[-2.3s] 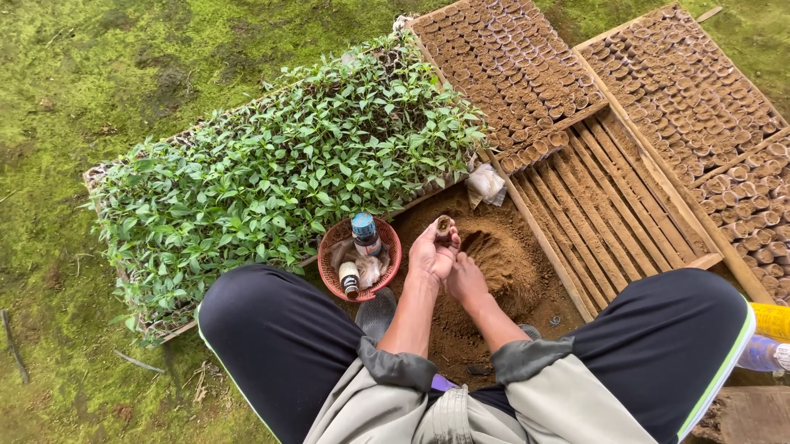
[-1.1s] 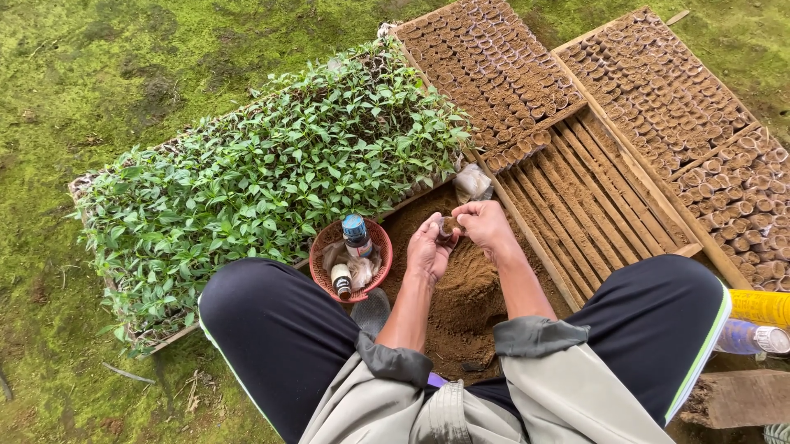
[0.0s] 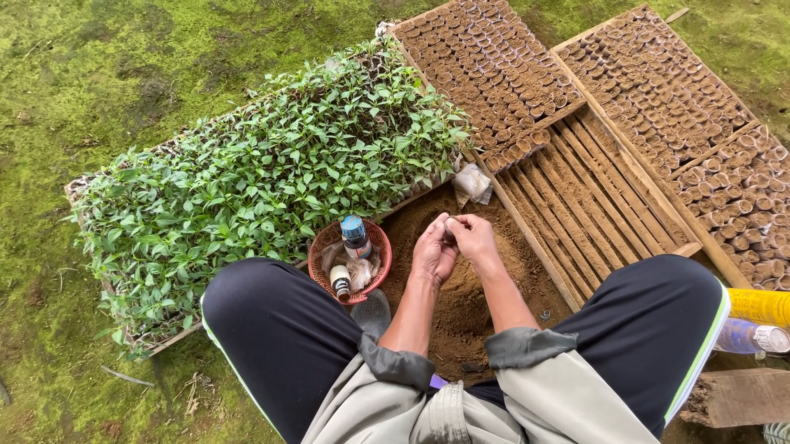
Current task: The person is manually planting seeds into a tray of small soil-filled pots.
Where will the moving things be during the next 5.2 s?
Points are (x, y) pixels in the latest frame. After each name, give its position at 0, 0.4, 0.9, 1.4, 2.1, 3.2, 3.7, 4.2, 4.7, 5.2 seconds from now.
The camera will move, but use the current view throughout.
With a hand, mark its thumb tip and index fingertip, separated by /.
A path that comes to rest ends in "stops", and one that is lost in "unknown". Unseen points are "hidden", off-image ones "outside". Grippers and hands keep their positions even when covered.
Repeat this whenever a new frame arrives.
left hand: (440, 221)/(443, 213) (436, 221)/(440, 215) (425, 226)/(436, 222) (427, 220)/(437, 215) (429, 219)/(433, 212) (435, 217)/(440, 207) (438, 217)/(442, 210) (431, 217)/(440, 211) stops
right hand: (451, 217)/(454, 217) (459, 215)/(460, 217) (450, 270)/(448, 256) (444, 276)/(446, 273) (462, 219)/(459, 213) (445, 211)/(450, 210) (449, 213)/(455, 213) (454, 216)/(460, 218) (446, 224)/(449, 227) (448, 214)/(459, 213)

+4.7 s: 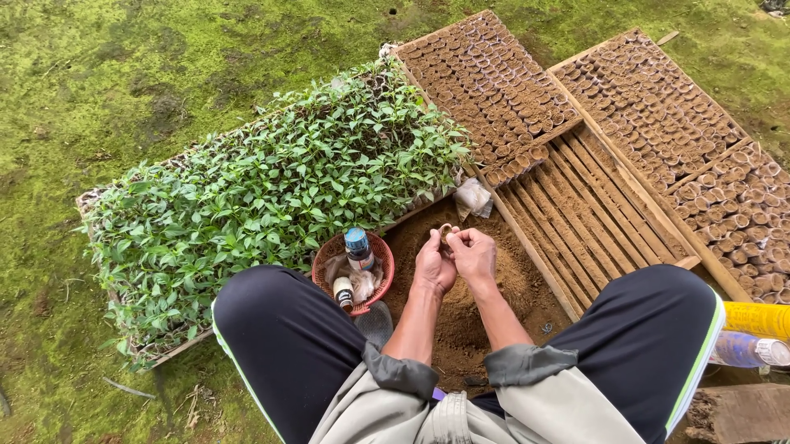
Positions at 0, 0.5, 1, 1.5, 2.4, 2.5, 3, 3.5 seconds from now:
right hand: (449, 234)/(452, 238) (450, 224)/(461, 224) (446, 233)/(459, 230) (440, 235)/(457, 232) (441, 270)/(436, 276) (452, 263)/(436, 269) (459, 229)/(457, 221) (453, 220)/(460, 215)

